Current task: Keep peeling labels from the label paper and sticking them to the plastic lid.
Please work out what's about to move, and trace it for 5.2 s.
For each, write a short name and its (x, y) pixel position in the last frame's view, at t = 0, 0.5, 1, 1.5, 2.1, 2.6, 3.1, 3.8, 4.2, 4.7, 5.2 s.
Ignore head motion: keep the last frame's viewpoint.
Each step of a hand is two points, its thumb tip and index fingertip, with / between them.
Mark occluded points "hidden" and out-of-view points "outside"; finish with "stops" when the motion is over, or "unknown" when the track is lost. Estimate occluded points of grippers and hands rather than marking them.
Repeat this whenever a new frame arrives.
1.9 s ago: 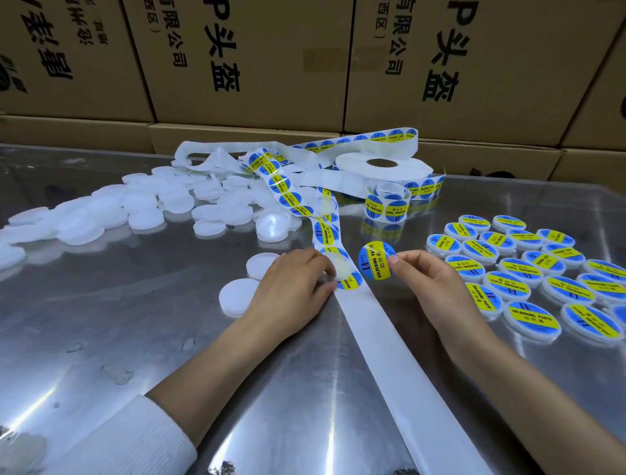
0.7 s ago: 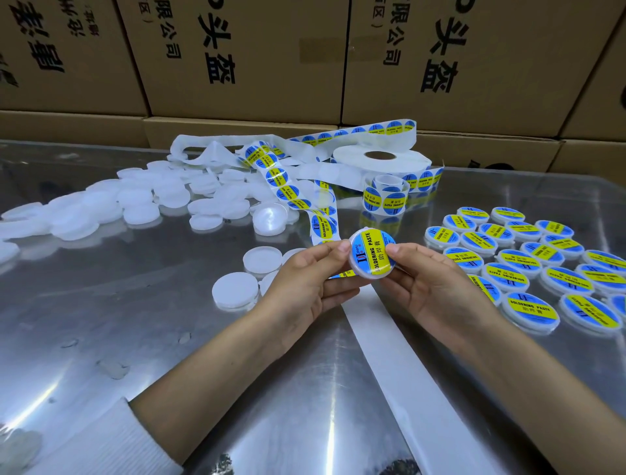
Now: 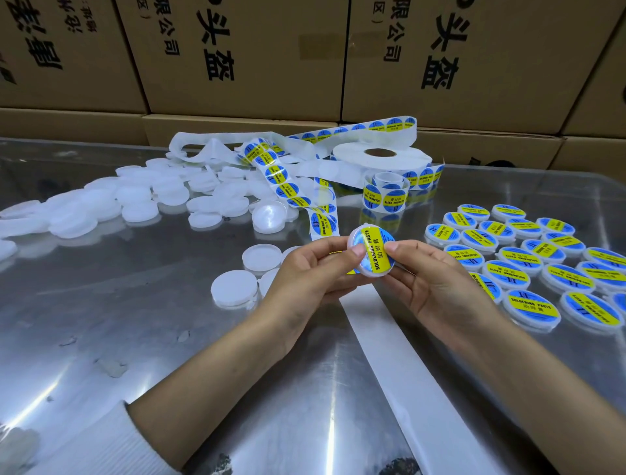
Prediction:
round white plastic lid: (371, 251) (370, 242) (391, 257) (380, 284) (371, 291) (384, 274) (389, 262) (443, 253) stops
round white plastic lid: (292, 254) (292, 254) (292, 254) (292, 254) (292, 254) (292, 254) (295, 254) (307, 275) (314, 288) hidden hidden
round blue and yellow label: (372, 250) (371, 242) (391, 256) (380, 283) (370, 289) (384, 273) (389, 260) (443, 251) stops
round blue and yellow label: hidden hidden hidden hidden hidden (346, 272) (346, 272) (346, 272) (346, 272) (353, 276) (359, 277)
left hand: (364, 249)/(369, 244) (365, 251)/(360, 248) (373, 257)/(384, 255) (376, 250)/(380, 280) (398, 289)/(375, 287) (336, 256)/(343, 267) (326, 277)/(307, 261) (325, 270)/(315, 274) (315, 254)/(314, 264) (358, 280)/(354, 269) (357, 278)/(362, 273)
right hand: (393, 248)/(380, 248) (376, 240)/(385, 242) (362, 239)/(388, 262) (390, 230)/(378, 304) (385, 229)/(365, 319) (391, 249)/(393, 284) (384, 269)/(380, 270) (362, 288)/(355, 261) (361, 294)/(355, 260) (357, 287)/(356, 260) (363, 285)/(364, 252)

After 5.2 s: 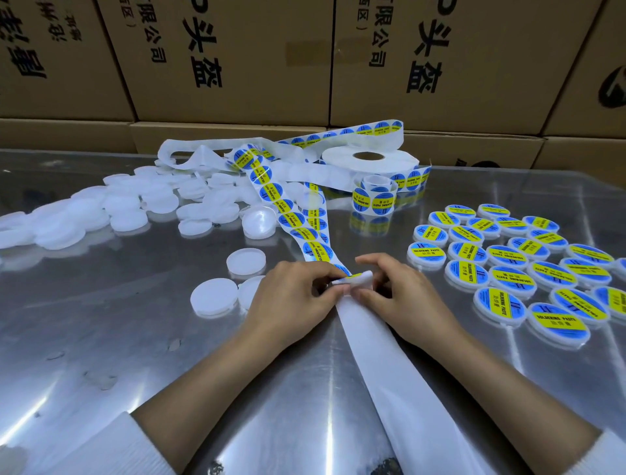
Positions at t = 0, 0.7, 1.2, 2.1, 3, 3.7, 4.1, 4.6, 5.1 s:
long strip of label paper: (352, 304) (357, 287) (342, 301) stops
round white plastic lid: hidden (306, 304) (303, 301) (296, 296) (332, 266) (342, 255) (349, 257) stops
round blue and yellow label: (349, 280) (341, 242) (365, 261) (359, 253) (379, 207) (370, 231) (352, 255) (352, 259) (350, 260)
left hand: (347, 281)/(352, 276) (327, 247)/(337, 250) (350, 257)/(347, 257) (324, 284)/(308, 264) (332, 238)/(338, 225) (324, 243)/(335, 249) (328, 245)/(341, 250) (337, 251)/(341, 260) (340, 252)/(336, 261)
right hand: (353, 288)/(353, 255) (358, 289)/(365, 258) (385, 229)/(379, 275) (371, 252)/(372, 261) (350, 273)/(372, 217) (388, 240)/(382, 242) (366, 254)/(367, 264) (363, 258)/(369, 269) (357, 260)/(360, 271)

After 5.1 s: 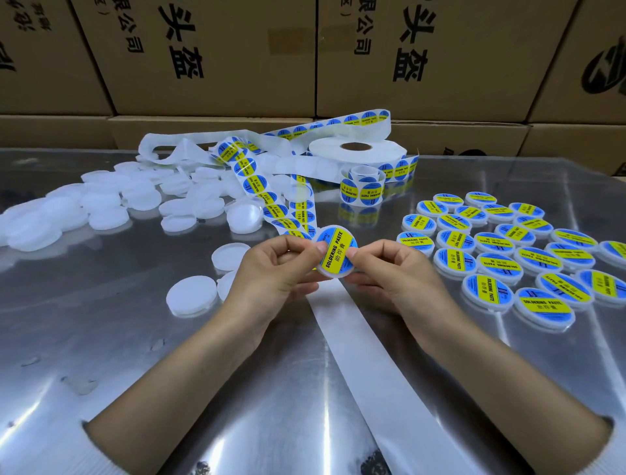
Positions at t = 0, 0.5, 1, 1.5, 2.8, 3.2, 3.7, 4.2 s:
long strip of label paper: (328, 296) (328, 296) (328, 296) (328, 296) (328, 296) (348, 298) (342, 312) (337, 308)
round white plastic lid: (334, 252) (333, 251) (364, 264) (343, 279) (390, 264) (432, 246) stops
round white plastic lid: (229, 286) (229, 286) (229, 286) (229, 286) (233, 283) (264, 278) (287, 281) (287, 287)
round blue and yellow label: (335, 251) (335, 251) (365, 264) (343, 278) (390, 262) (432, 244) stops
round blue and yellow label: (312, 265) (312, 265) (312, 265) (312, 265) (312, 265) (331, 273) (331, 287) (331, 287)
white lid with blue and yellow label: (455, 261) (455, 261) (455, 261) (455, 261) (455, 261) (473, 264) stops
left hand: (326, 243)/(323, 253) (322, 241)/(317, 249) (328, 237)/(359, 247) (357, 258)/(349, 273) (318, 285)/(308, 255) (338, 292)/(334, 266) (310, 277)/(296, 247) (289, 250)/(291, 267)
right hand: (344, 251)/(348, 261) (344, 249)/(378, 277) (360, 222)/(349, 265) (351, 236)/(335, 282) (384, 251)/(389, 246) (393, 261)/(416, 250) (339, 297)/(328, 262) (333, 313)/(328, 266)

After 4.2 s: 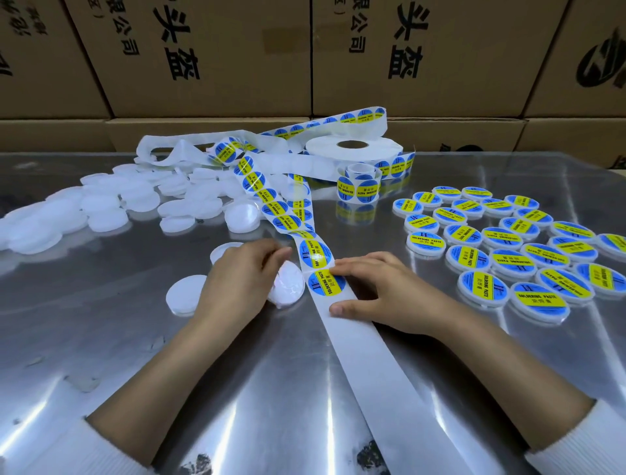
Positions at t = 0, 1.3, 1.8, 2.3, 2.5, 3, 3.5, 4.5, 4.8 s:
long strip of label paper: (333, 304) (347, 276) (328, 294) stops
round white plastic lid: (284, 284) (286, 294) (286, 294) (286, 294) (276, 284) (316, 252) (329, 261) stops
round blue and yellow label: (327, 282) (315, 237) (339, 252) (356, 241) (342, 250) (335, 251) stops
left hand: (286, 248)/(288, 265) (305, 234)/(309, 230) (331, 259)/(324, 250) (323, 312)/(287, 245) (298, 299)/(266, 273) (330, 277)/(314, 226) (347, 286)/(327, 236) (353, 279)/(325, 233) (354, 280)/(325, 233)
right hand: (330, 309)/(325, 263) (341, 279)/(358, 231) (353, 233)/(349, 255) (368, 233)/(364, 240) (352, 239)/(353, 247) (351, 242)/(337, 250) (347, 248)/(338, 256) (339, 247)/(348, 251) (342, 249)/(362, 185)

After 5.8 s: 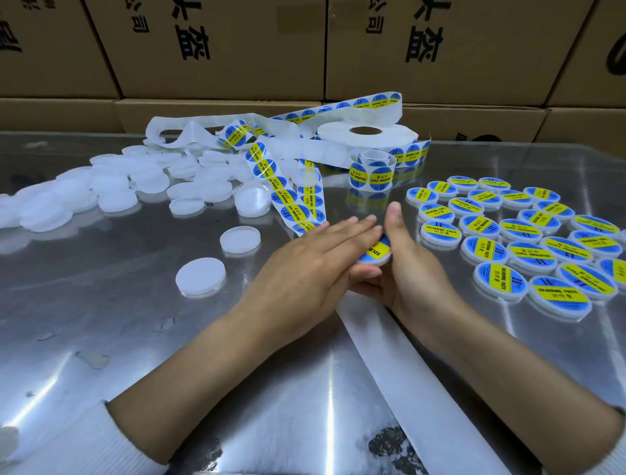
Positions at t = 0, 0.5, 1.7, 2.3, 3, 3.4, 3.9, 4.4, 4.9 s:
long strip of label paper: (359, 309) (359, 309) (345, 286) (349, 295) (342, 293) (339, 270) (337, 285) stops
round white plastic lid: (372, 251) (383, 235) (431, 238) stops
round white plastic lid: (240, 240) (240, 240) (305, 257) (266, 268) (266, 268) (266, 268) (266, 268) (266, 268) (295, 243)
round blue and yellow label: (374, 249) (383, 233) (431, 236) stops
round blue and yellow label: (323, 247) (323, 247) (323, 247) (337, 267) (339, 267) (307, 207) (344, 243) (359, 233) (350, 238)
left hand: (377, 262)/(377, 223) (350, 243)/(340, 247) (304, 221)/(302, 234) (349, 280)/(340, 256) (355, 265)/(357, 256) (296, 203)/(305, 209) (337, 239)/(328, 223) (320, 286)/(296, 213) (315, 263)/(304, 204)
right hand: (384, 202)/(333, 236) (396, 207)/(375, 236) (353, 259)/(351, 221) (346, 272)/(336, 232) (347, 275)/(334, 233) (349, 281)/(339, 236) (364, 220)/(357, 255) (372, 223)/(372, 240) (361, 230)/(358, 245)

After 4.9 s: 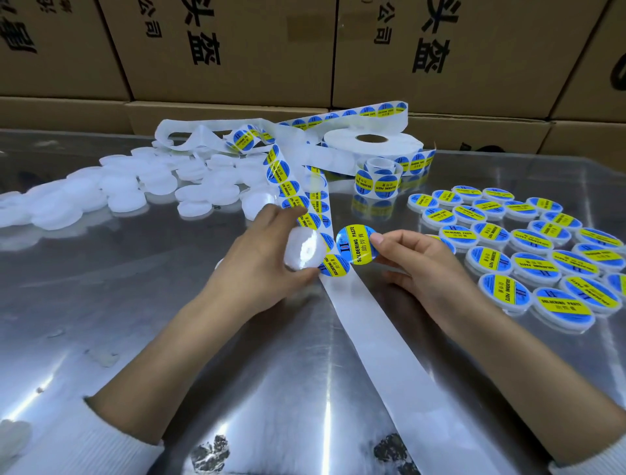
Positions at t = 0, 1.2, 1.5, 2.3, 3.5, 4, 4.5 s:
round white plastic lid: (304, 249) (347, 251) (347, 252) (348, 255) (376, 254) (391, 258) (383, 264)
round white plastic lid: (207, 279) (207, 279) (207, 279) (207, 279) (207, 279) (235, 271) (302, 274)
round blue and yellow label: (357, 245) (349, 250) (349, 251) (349, 255) (375, 252) (389, 258) (383, 262)
left hand: (322, 269)/(313, 210) (359, 279)/(352, 193) (361, 279)/(354, 196) (357, 280)/(354, 232) (370, 275)/(378, 267) (321, 269)/(297, 244) (332, 266)/(321, 232)
right hand: (368, 238)/(365, 252) (361, 247)/(360, 264) (354, 246)/(362, 266) (353, 253)/(384, 264) (387, 216)/(366, 275) (390, 235)/(402, 269) (376, 250)/(368, 251)

